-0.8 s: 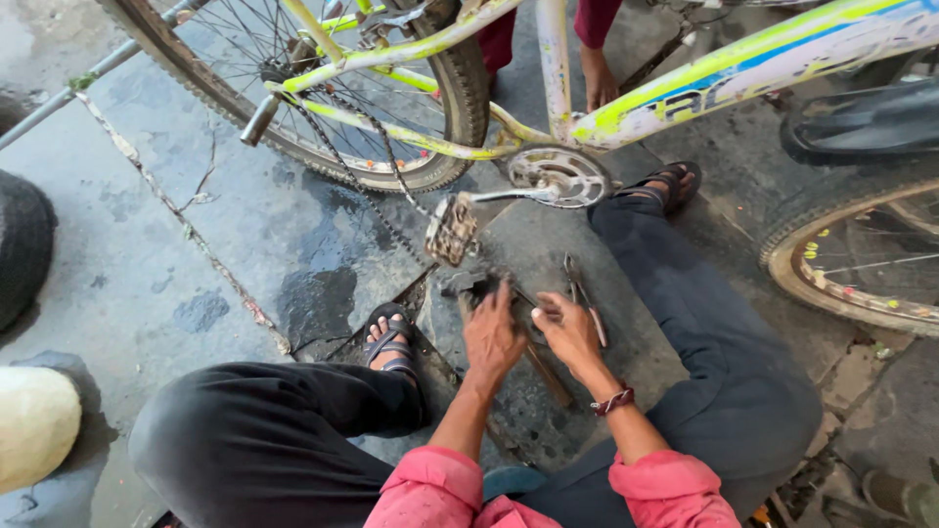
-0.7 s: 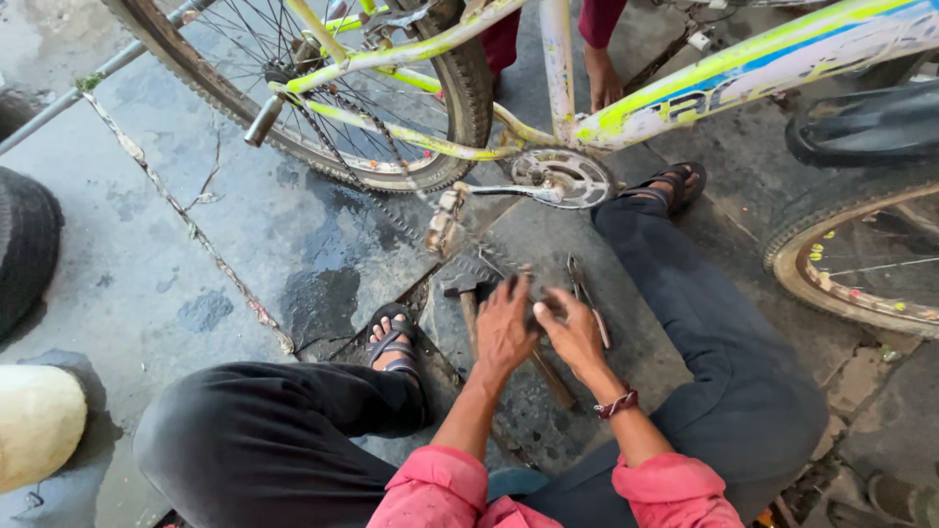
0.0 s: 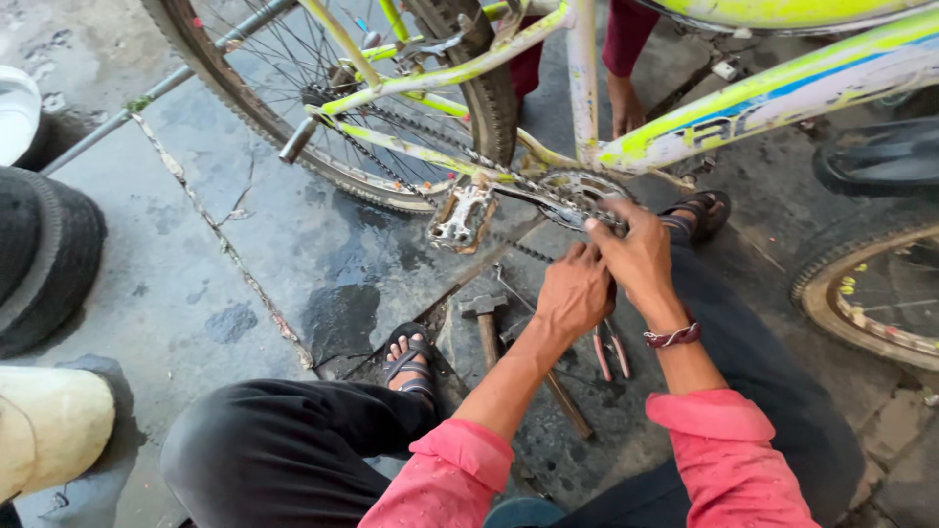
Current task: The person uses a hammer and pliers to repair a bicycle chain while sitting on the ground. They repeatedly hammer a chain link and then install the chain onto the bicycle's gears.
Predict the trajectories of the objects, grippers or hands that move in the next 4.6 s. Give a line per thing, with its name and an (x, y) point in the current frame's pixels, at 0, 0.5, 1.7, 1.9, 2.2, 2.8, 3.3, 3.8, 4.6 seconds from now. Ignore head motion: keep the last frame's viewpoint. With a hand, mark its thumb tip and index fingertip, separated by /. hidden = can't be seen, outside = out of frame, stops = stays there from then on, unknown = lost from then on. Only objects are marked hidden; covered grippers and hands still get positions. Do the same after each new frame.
bicycle chain: (469, 161) (472, 162) (423, 125) (417, 126) (415, 128) (414, 142) (420, 154) (420, 157) (451, 166)
left hand: (612, 279)/(613, 254) (475, 321)/(492, 310) (272, 83)/(276, 73) (272, 86)/(272, 76) (269, 97)/(275, 85) (281, 113)/(284, 94) (283, 126)/(285, 108) (290, 120)/(285, 105) (278, 96)/(277, 87)
right hand: (591, 222)/(607, 203) (606, 213)/(608, 216) (560, 172)/(559, 157) (561, 169)/(561, 156) (557, 169)/(556, 160) (560, 175)/(560, 163) (557, 209)/(556, 177) (552, 205)/(553, 176) (583, 236)/(601, 230)

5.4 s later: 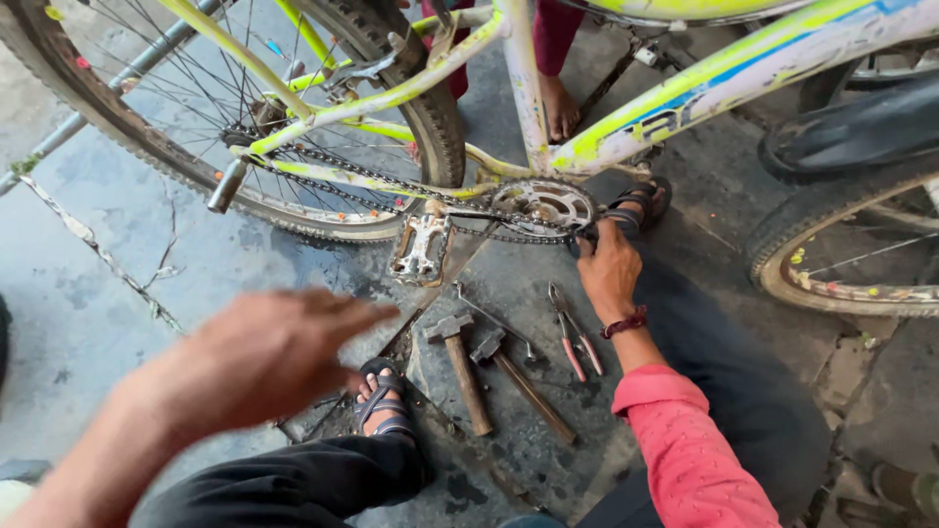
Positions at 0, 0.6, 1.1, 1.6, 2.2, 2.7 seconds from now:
metal bicycle pedal and crank: (421, 248) (421, 248) (421, 248) (421, 248) (431, 287) (451, 288)
left hand: (367, 377)/(401, 299) (401, 437)/(430, 377) (401, 434)/(430, 375) (400, 438)/(427, 380) (419, 371)/(410, 299) (453, 363)/(435, 310)
right hand: (582, 238)/(599, 227) (582, 239)/(599, 224) (578, 243)/(587, 241) (588, 241)/(601, 232) (572, 229)/(596, 214) (586, 249)/(609, 214)

